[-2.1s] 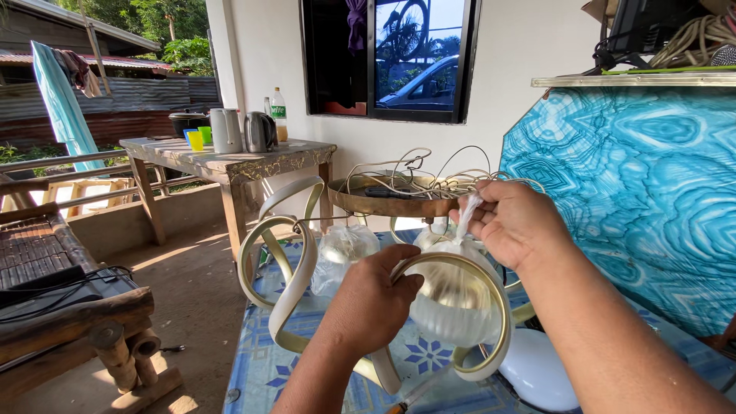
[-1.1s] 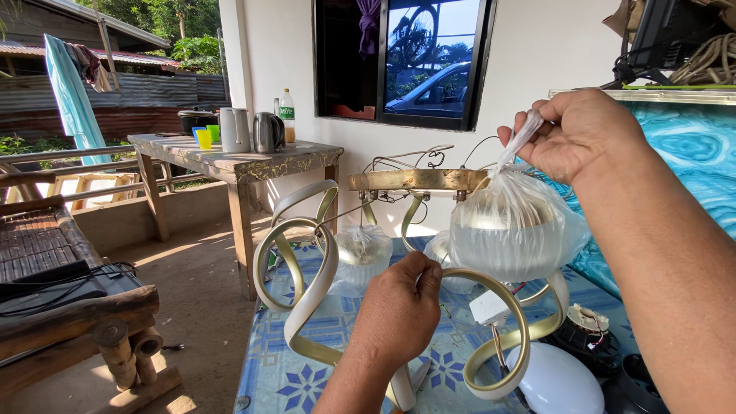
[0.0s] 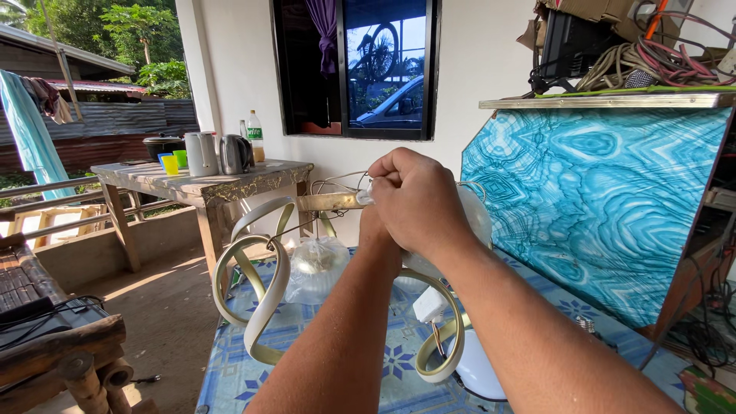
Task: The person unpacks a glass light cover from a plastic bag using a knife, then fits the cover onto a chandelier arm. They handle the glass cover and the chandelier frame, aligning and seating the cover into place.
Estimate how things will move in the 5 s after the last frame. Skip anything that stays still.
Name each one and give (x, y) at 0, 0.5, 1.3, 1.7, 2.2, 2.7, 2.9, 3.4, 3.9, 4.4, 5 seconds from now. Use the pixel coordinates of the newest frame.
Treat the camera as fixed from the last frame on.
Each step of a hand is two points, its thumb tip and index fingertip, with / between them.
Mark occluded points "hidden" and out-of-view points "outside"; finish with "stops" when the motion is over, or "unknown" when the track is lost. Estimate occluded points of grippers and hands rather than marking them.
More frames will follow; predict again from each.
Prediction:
glass light cover in clear plastic bag: (466, 224) (456, 247) (473, 273) (486, 280) (484, 284) (481, 287) stops
gold chandelier frame with spiral arms: (351, 241) (357, 246) (351, 243) (362, 244) (362, 244) (362, 247) stops
left hand: (407, 188)/(412, 201) (422, 206)/(422, 245) (422, 254)/(413, 264) (446, 250)/(430, 262) (435, 253)/(427, 251) (440, 252)/(430, 250) (436, 253)/(429, 253) (435, 257)/(430, 254) (437, 246)/(431, 255) (437, 252)/(429, 253) (439, 258)/(424, 259)
right hand: (380, 185)/(376, 176) (438, 264)/(466, 201) (443, 231)/(450, 232) (460, 237)/(463, 240) (455, 240)/(457, 240) stops

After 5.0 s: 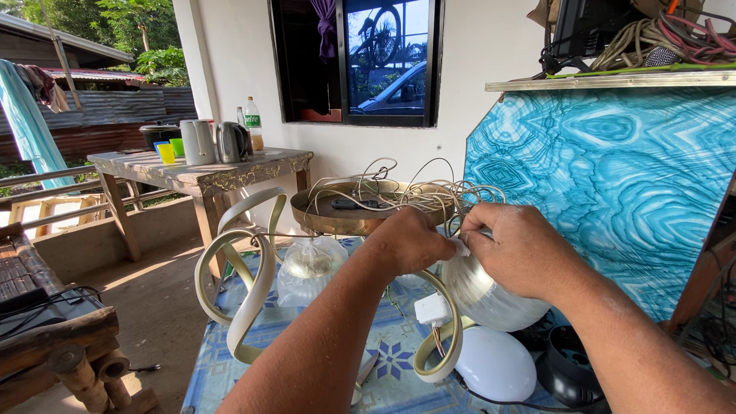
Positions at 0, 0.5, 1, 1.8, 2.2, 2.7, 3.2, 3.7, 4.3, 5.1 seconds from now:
left hand: (445, 254)/(430, 254) (428, 233)/(430, 243) (434, 236)/(434, 237) (427, 236)/(433, 229) (452, 240)/(439, 222) (433, 255)/(442, 249) (440, 255)/(446, 246) (438, 260)/(433, 255) (437, 251)/(433, 248) (440, 257)/(433, 255)
right hand: (462, 235)/(468, 237) (460, 241)/(468, 239) (464, 237)/(469, 238) (467, 237)/(472, 238) (463, 235)/(468, 236) (462, 249)/(469, 252) (458, 250)/(466, 251) (462, 252)/(464, 251) (463, 247)/(468, 252) (467, 235)/(474, 238)

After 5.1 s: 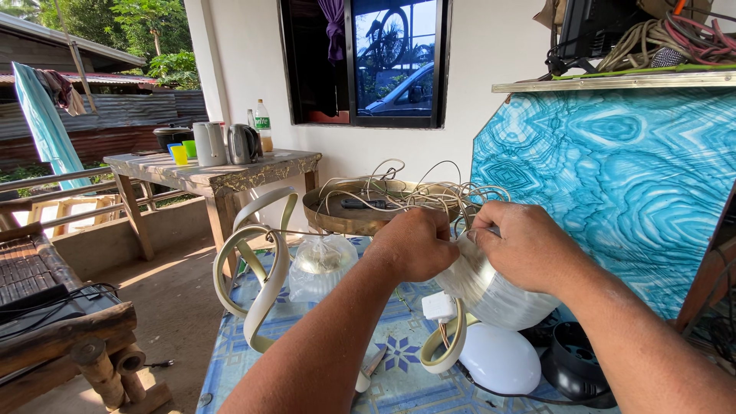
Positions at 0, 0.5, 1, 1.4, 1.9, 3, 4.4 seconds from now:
glass light cover in clear plastic bag: (499, 285) (498, 286) (503, 289) (507, 288) (503, 285) (514, 292) (500, 286)
left hand: (445, 253)/(438, 252) (440, 251)/(438, 249) (447, 283)/(444, 280) (436, 238)/(439, 226) (444, 209)/(443, 229) (469, 279)/(460, 279) (441, 234)/(446, 233)
right hand: (471, 233)/(478, 236) (473, 232)/(480, 235) (477, 228)/(487, 233) (500, 232)/(509, 236) (481, 274)/(491, 266) (497, 249)/(490, 239) (478, 238)/(479, 239)

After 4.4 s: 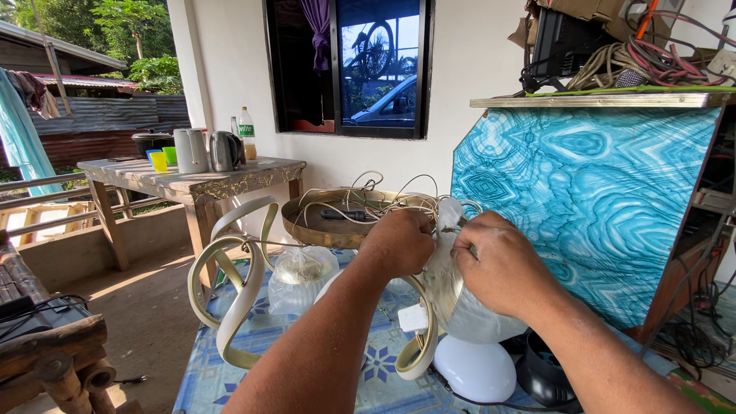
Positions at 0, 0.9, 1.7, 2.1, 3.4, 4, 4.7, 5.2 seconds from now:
left hand: (421, 246)/(426, 245) (439, 256)/(438, 248) (427, 256)/(434, 246) (444, 253)/(442, 233) (434, 241)/(431, 248) (434, 240)/(422, 242) (436, 250)/(430, 253) (422, 257)/(422, 252)
right hand: (456, 251)/(457, 251) (451, 239)/(455, 239) (471, 252)/(480, 257) (460, 236)/(466, 240) (451, 250)/(452, 248) (454, 241)/(460, 259) (452, 261)/(459, 263) (452, 259)/(451, 255)

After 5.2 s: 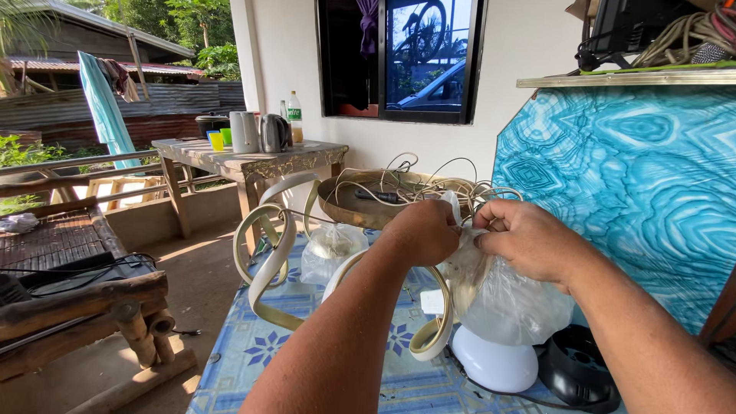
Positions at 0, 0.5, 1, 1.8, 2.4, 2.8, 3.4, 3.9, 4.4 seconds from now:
glass light cover in clear plastic bag: (506, 293) (499, 296) (488, 302) (484, 303) (485, 306) (484, 305) (486, 305) (488, 311) (475, 288)
left hand: (446, 239)/(447, 234) (437, 235)/(439, 228) (439, 234)/(433, 232) (437, 244)/(426, 241) (435, 243)/(428, 241) (438, 243)/(435, 237) (428, 246)/(438, 238) (421, 223)/(418, 220) (345, 257)/(329, 209)
right hand: (475, 243)/(476, 239) (467, 236)/(474, 248) (465, 238)/(469, 250) (452, 242)/(451, 246) (443, 245)/(451, 245) (450, 247)/(452, 252) (453, 252)/(457, 258) (472, 254)/(470, 258) (466, 229)/(471, 216)

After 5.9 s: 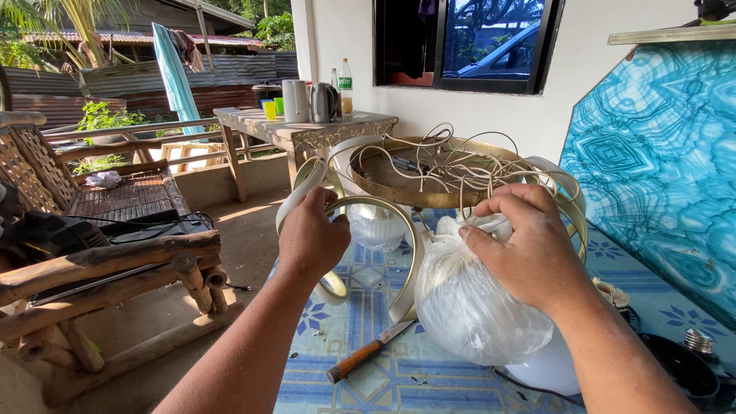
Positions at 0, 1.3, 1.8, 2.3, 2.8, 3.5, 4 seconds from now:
glass light cover in clear plastic bag: (483, 297) (480, 309) (472, 303) (483, 312) (481, 313) (482, 313) (486, 306)
left hand: (343, 218)/(331, 200) (450, 236)/(436, 227) (444, 238)/(440, 234) (449, 237)/(445, 236) (447, 235)/(447, 237) (440, 233)/(441, 231) (448, 237)/(444, 214)
right hand: (465, 236)/(479, 215) (464, 235)/(456, 236) (466, 228)/(451, 231) (470, 245)/(468, 242) (475, 241)/(470, 243) (470, 244)/(470, 254) (484, 233)/(481, 239)

